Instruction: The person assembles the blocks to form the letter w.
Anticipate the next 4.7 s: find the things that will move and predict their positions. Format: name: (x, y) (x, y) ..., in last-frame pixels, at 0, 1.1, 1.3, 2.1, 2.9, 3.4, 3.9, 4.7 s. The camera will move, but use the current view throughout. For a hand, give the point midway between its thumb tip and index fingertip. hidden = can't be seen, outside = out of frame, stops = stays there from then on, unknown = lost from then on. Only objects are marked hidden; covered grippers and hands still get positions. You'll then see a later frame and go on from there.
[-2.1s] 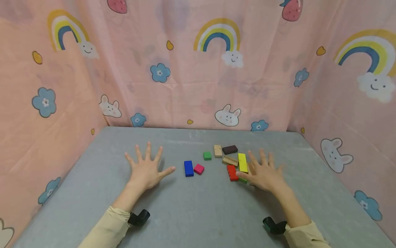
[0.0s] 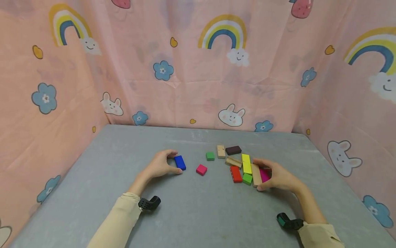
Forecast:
long plain wooden block: (256, 175) (256, 175) (257, 176) (255, 169) (233, 173) (209, 185) (196, 188) (191, 184)
right hand: (259, 172) (259, 173) (259, 173) (257, 167) (236, 172) (212, 183) (200, 186) (197, 182)

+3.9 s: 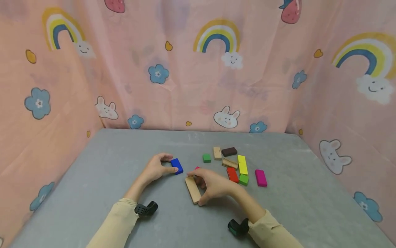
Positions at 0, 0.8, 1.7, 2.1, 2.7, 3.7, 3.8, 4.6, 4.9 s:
long plain wooden block: (193, 189) (188, 186) (186, 183) stops
right hand: (197, 188) (194, 184) (193, 182) (192, 182) (193, 182) (193, 182) (193, 182) (205, 171) (206, 169)

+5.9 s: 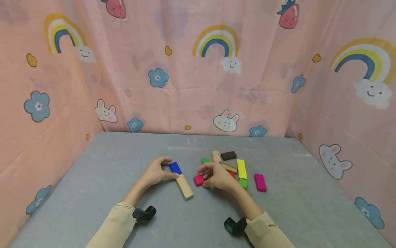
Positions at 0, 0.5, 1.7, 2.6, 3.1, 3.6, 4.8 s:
small pink square block: (199, 180) (199, 181) (200, 198) (198, 200) stops
right hand: (206, 178) (206, 179) (207, 194) (204, 198) stops

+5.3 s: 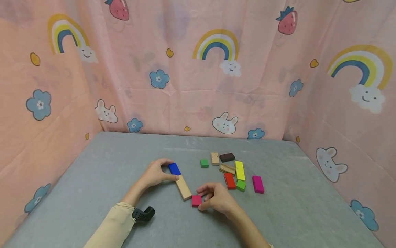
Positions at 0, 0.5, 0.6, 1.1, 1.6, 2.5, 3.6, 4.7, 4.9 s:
right hand: (203, 199) (203, 199) (203, 200) (203, 199) (203, 200) (203, 199) (207, 197) (236, 178) (236, 179)

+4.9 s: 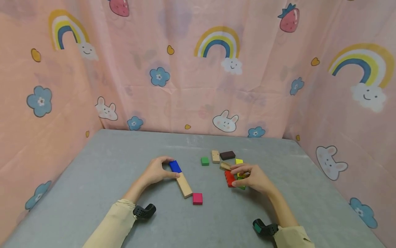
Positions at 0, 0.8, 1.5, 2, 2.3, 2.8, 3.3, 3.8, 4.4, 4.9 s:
red rectangular block: (230, 178) (230, 180) (230, 180) (230, 181) (230, 181) (230, 183) (229, 177) (222, 179) (215, 179) (211, 184)
right hand: (237, 177) (235, 181) (235, 181) (235, 183) (234, 183) (234, 184) (231, 179) (226, 180) (220, 179) (216, 183)

